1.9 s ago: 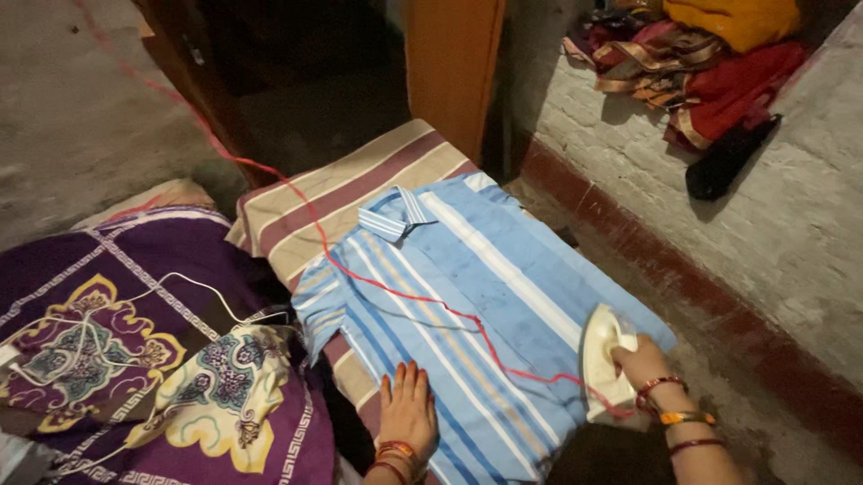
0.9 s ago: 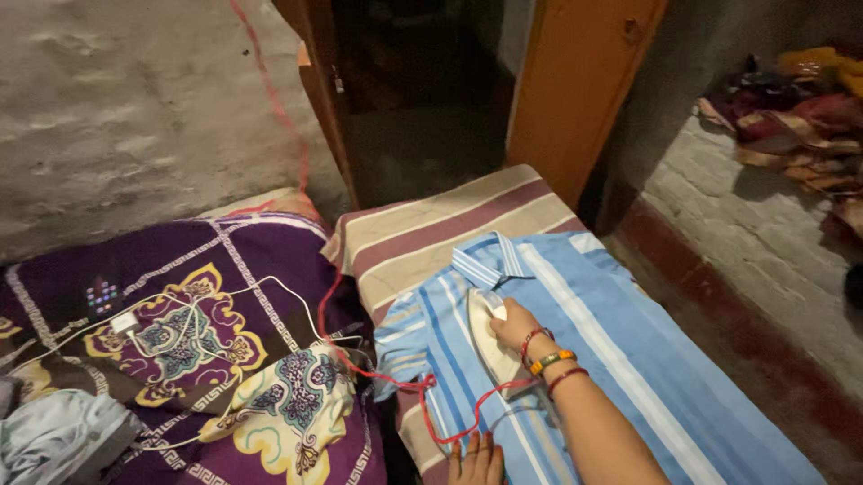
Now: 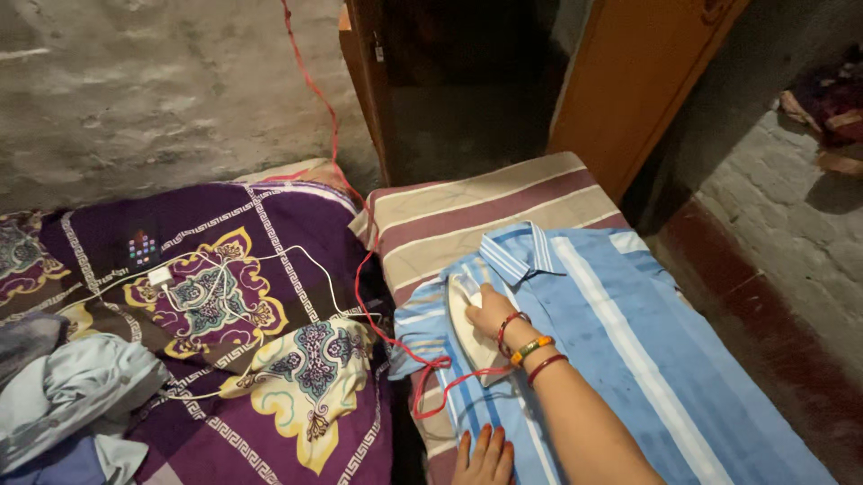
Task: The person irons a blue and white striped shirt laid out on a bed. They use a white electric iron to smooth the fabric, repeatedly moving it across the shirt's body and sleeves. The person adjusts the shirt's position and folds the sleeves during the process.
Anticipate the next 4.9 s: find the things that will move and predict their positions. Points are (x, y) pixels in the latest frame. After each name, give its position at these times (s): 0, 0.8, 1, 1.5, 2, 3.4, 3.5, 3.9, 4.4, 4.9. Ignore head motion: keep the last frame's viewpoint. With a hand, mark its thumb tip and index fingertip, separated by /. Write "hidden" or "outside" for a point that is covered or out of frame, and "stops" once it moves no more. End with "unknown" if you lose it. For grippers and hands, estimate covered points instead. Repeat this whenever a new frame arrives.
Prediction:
white electric iron with red cord: (475, 327) (553, 411) (573, 450) outside outside (552, 470) (537, 444) (527, 446) (499, 409) (515, 448)
left hand: (513, 462)/(506, 440) (505, 459)/(494, 426) (508, 454)/(495, 418) (497, 465)/(492, 428) outside (495, 468)/(482, 435) (494, 468)/(479, 434) (484, 464)/(467, 430) (477, 469)/(466, 430) (476, 464)/(470, 429)
right hand: (473, 311)/(484, 295) (560, 397)/(577, 375) (576, 438)/(595, 418) outside (613, 484)/(640, 466) (560, 469)/(573, 445) (541, 437)/(556, 417) (531, 442)/(546, 419) (501, 398)/(513, 377) (521, 443)/(532, 417)

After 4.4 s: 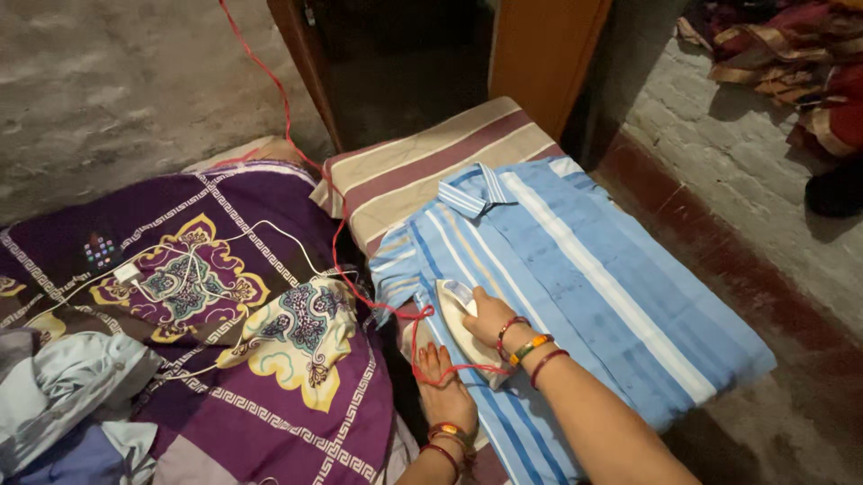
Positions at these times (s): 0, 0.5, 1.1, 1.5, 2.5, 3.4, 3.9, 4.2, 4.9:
white electric iron with red cord: (468, 327) (485, 355) (529, 335) (526, 338) (572, 380) (577, 271) (642, 325) (617, 279) (658, 316)
left hand: (454, 377)/(441, 346) (453, 373)/(444, 345) (460, 378)/(452, 351) (466, 378)/(453, 355) (470, 371)/(459, 350) (464, 376)/(452, 352) (512, 338)/(504, 311) stops
right hand: (468, 317)/(477, 299) (490, 350)/(497, 328) (530, 326)/(546, 311) (528, 328)/(545, 310) (582, 367)/(585, 352) (581, 260)/(584, 243) (647, 316)/(653, 300) (620, 267)/(627, 249) (664, 304)/(675, 283)

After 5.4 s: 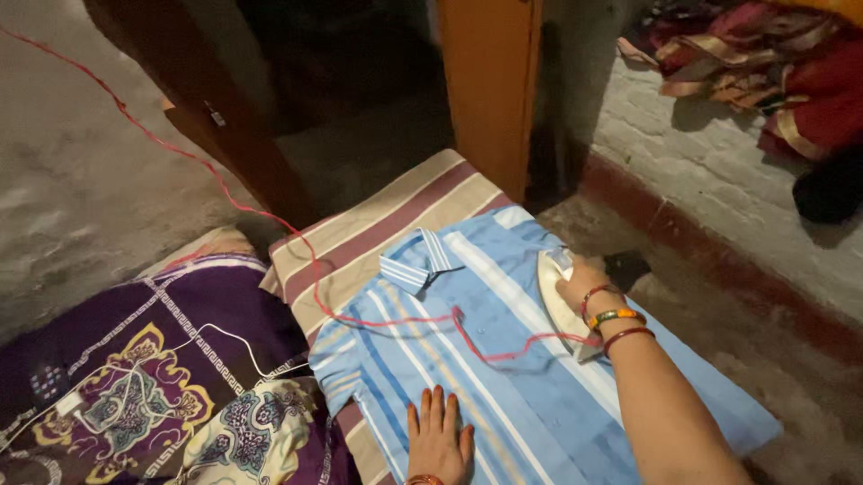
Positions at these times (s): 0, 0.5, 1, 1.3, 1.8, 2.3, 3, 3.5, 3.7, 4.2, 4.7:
white electric iron with red cord: (565, 302) (651, 409) (626, 339) (647, 408) (657, 389) (619, 375) (549, 337) (531, 330) (506, 303) (483, 271) (543, 313)
left hand: (468, 431)/(449, 396) (480, 434)/(461, 397) (474, 431)/(457, 395) (474, 429)/(457, 392) (474, 430)/(456, 394) (475, 428)/(456, 396) (476, 435)/(456, 399) (482, 440)/(460, 405) (486, 434)/(463, 405) (465, 401)/(457, 402) (483, 437)/(461, 406)
right hand: (561, 284)/(573, 255) (655, 394)/(672, 369) (626, 324)/(646, 304) (654, 398)/(673, 378) (659, 373)/(688, 352) (619, 361)/(640, 341) (546, 322)/(561, 306) (531, 316)/(542, 294) (500, 285)/(513, 260) (477, 253)/(488, 234) (539, 297)/(552, 273)

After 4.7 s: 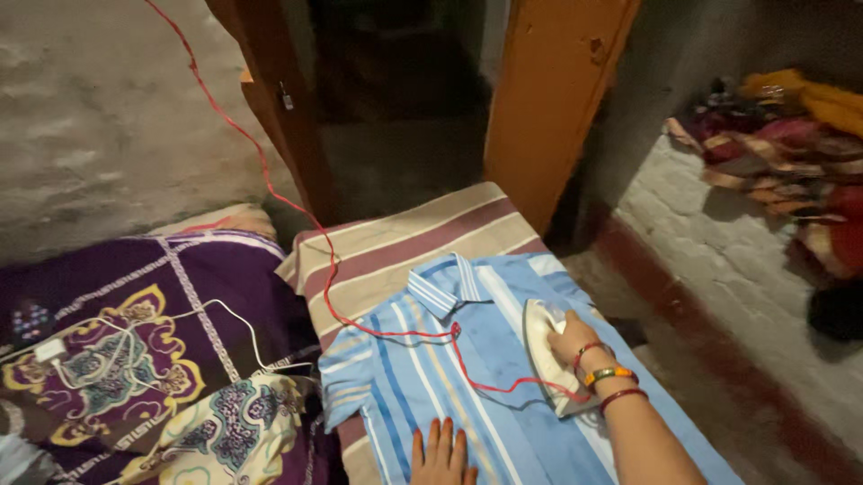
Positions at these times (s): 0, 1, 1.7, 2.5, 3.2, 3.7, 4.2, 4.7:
white electric iron with red cord: (553, 353) (504, 316) (503, 314) (484, 295) (440, 298) (434, 302) (482, 396) (422, 339)
left hand: (474, 465)/(459, 429) (417, 415)/(397, 385) (416, 422)/(397, 391) (412, 415)/(394, 387) (408, 414)/(390, 385) (407, 413)/(390, 385) (408, 410)/(393, 385) (398, 410)/(382, 381)
right hand: (552, 336)/(568, 315) (505, 301)/(518, 290) (499, 294)/(515, 276) (483, 290)/(497, 272) (434, 287)/(443, 270) (432, 290)/(442, 274) (476, 376)/(489, 353) (417, 322)/(430, 305)

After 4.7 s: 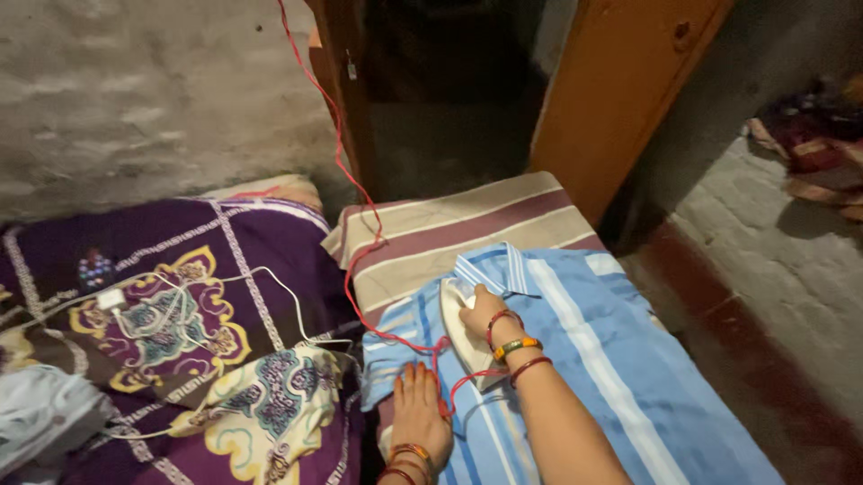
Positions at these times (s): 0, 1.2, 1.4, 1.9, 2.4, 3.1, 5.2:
white electric iron with red cord: (469, 330) (479, 347) (482, 344) (510, 438) outside outside (453, 227)
left hand: (441, 401)/(427, 369) (450, 400)/(439, 372) (449, 401)/(441, 373) (449, 402)/(441, 374) (461, 453)/(451, 419) outside/(444, 463) (444, 453)/(437, 440)
right hand: (466, 312)/(479, 296) (478, 327)/(495, 308) (482, 326)/(499, 306) (507, 419)/(526, 402) outside outside (543, 341)/(556, 314)

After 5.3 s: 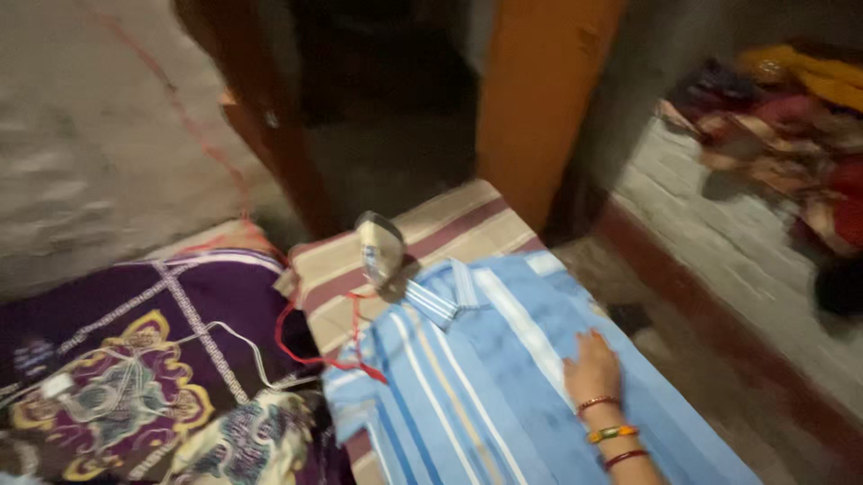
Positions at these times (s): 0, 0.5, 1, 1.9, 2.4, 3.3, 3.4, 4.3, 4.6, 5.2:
blue and white striped shirt: (506, 377) (506, 377) (496, 402) (480, 461) outside (590, 326) (517, 362) (504, 382) (496, 354) (485, 335)
left hand: (416, 464)/(408, 454) (418, 479)/(415, 474) (464, 456)/(438, 434) outside outside (462, 377)/(461, 368) (426, 386)/(425, 378) (451, 400)/(440, 389) (404, 366)/(398, 354) (427, 435)/(410, 417)
right hand: (566, 360)/(580, 333) (700, 452)/(731, 431) outside (628, 448)/(587, 457) outside (548, 242)/(526, 196) (471, 306)/(473, 272) (604, 410)/(623, 404) (616, 372)/(665, 344) (646, 430)/(637, 409)

